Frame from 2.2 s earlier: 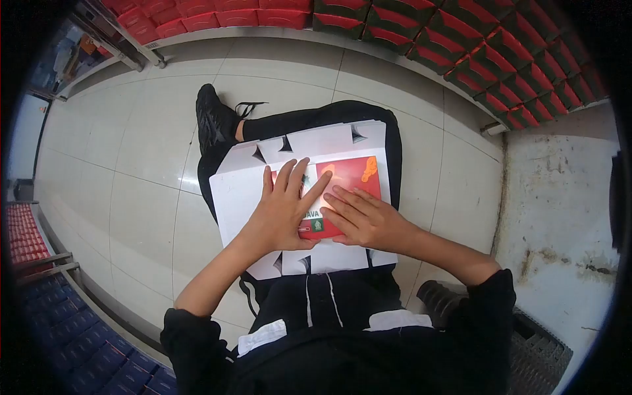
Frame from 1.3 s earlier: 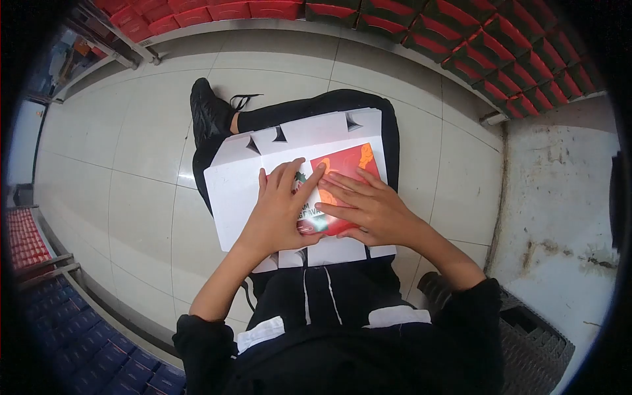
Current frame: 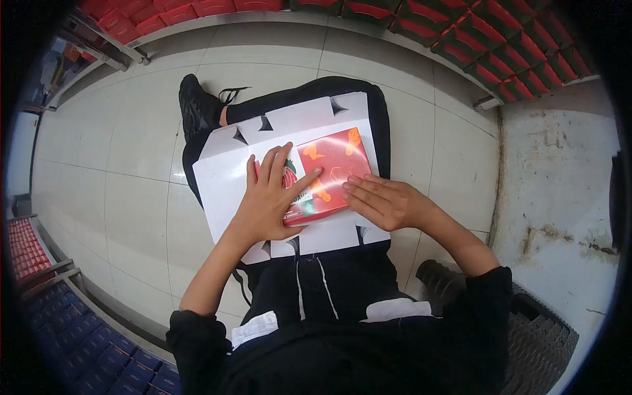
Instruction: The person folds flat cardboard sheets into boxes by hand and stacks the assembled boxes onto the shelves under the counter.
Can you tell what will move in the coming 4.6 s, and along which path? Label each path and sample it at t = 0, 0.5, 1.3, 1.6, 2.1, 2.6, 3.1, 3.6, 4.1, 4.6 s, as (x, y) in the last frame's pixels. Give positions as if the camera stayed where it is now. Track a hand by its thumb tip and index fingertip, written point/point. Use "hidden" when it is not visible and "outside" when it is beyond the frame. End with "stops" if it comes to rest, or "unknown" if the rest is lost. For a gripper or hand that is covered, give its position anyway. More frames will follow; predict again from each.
red printed cardboard box: (316, 178) (314, 179) (316, 171) (310, 163) (212, 131) (196, 157) (206, 130) (267, 174) (268, 176) (248, 141)
left hand: (300, 224)/(322, 170) (308, 224)/(323, 166) (321, 217)/(276, 125) (305, 192)/(264, 122) (184, 151)/(219, 129) (156, 187)/(180, 146) (222, 170)/(182, 116) (245, 186)/(213, 155) (216, 173)/(209, 160) (250, 206)/(207, 162)
right hand: (359, 203)/(350, 193) (365, 212)/(352, 201) (333, 135)/(336, 123) (321, 97)/(322, 84) (261, 222)/(243, 214) (253, 204)/(232, 154) (317, 115)/(300, 92) (297, 145)/(299, 110) (296, 142)/(301, 117) (292, 124)/(303, 78)

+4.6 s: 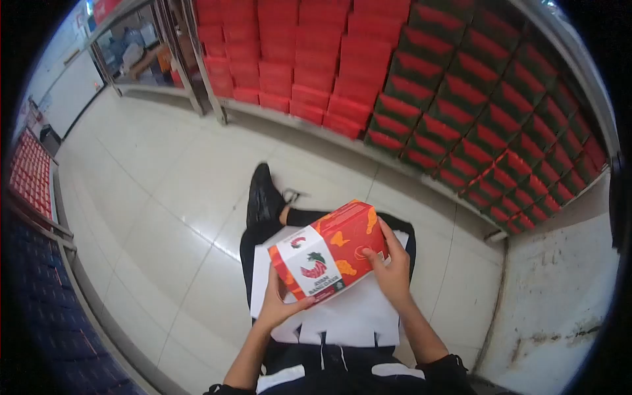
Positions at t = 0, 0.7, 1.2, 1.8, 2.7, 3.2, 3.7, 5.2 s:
red printed cardboard box: (328, 253) (262, 230) (176, 271) (91, 209) (164, 102) (256, 34) outside outside
left hand: (315, 298)/(285, 254) (246, 300)/(243, 286) (225, 361)/(212, 358) (228, 366)/(213, 368) unknown
right hand: (363, 252)/(377, 221) (308, 271)/(314, 227) (248, 269)/(191, 250) (98, 196)/(85, 211) unknown

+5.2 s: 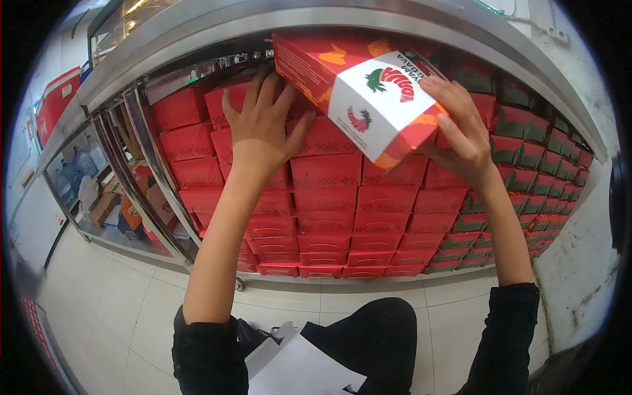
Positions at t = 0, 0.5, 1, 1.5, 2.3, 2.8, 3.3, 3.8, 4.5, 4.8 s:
red printed cardboard box: (360, 99) (311, 76) (311, 71) (310, 69) (324, 50) (327, 57) hidden hidden hidden hidden
stack of flat cardboard sheets: (301, 367) (301, 367) (301, 367) (301, 367) (301, 367) (301, 367) (280, 388) (278, 389) (296, 393) outside
left hand: (305, 118)/(292, 81) (310, 125)/(290, 83) (282, 118)/(280, 89) (256, 117)/(263, 94) (291, 54)/(266, 46) (269, 128)/(244, 91) outside outside (240, 391)/(237, 393) outside
right hand: (413, 140)/(433, 114) (345, 99)/(328, 70) (345, 89)/(321, 61) (345, 88)/(321, 63) (344, 81)/(354, 50) (330, 270)/(322, 250) (303, 354)/(307, 347) (333, 380)/(340, 357) (314, 362)/(308, 340) (325, 369)/(314, 360)

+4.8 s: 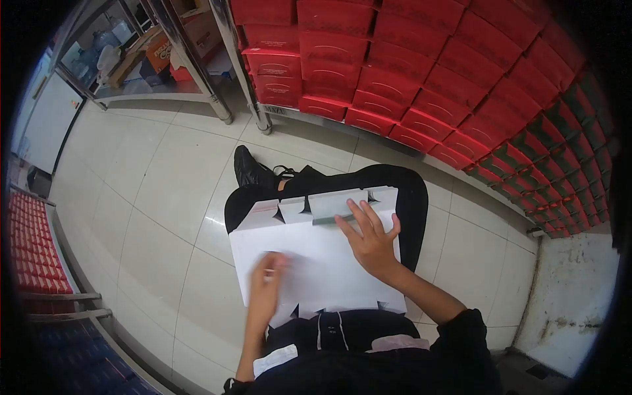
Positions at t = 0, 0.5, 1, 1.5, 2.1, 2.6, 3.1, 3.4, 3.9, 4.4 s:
red, green and white box blank: (316, 255) (311, 251) (278, 220) (350, 187) (333, 179) (248, 212) (253, 192) (246, 218) (264, 217) (267, 214)
left hand: (284, 261)/(280, 255) (323, 250)/(318, 234) (310, 234)/(305, 206) (276, 236)/(283, 204) (310, 284)/(294, 267) (298, 289)/(283, 325) (215, 275)/(190, 247) (265, 249)/(267, 247) (298, 246)/(294, 251) (320, 264)/(317, 246)
right hand: (349, 234)/(342, 217) (400, 238)/(408, 217) (344, 240)/(337, 224) (380, 182)/(392, 132) (375, 254)/(379, 244) (308, 272)/(289, 226) (344, 194)/(347, 147) (331, 226)/(318, 201) (342, 233)/(340, 226) (339, 249)/(326, 238)

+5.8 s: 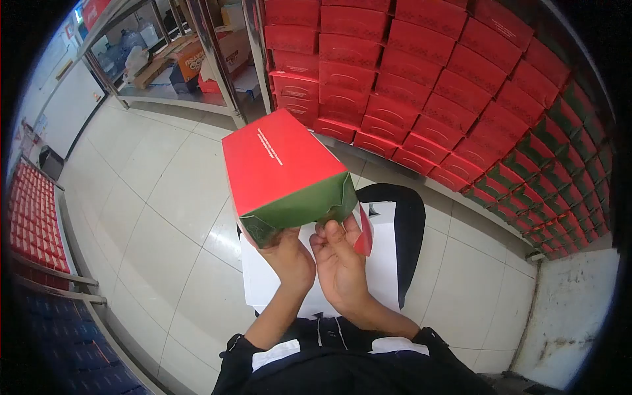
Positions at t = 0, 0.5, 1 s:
red, green and white box blank: (291, 180) (280, 182) (392, 224)
left hand: (286, 219)/(266, 199) (289, 231)/(272, 207) (317, 275)/(301, 243)
right hand: (333, 223)/(335, 199) (316, 225)/(321, 196) (334, 254)/(332, 235)

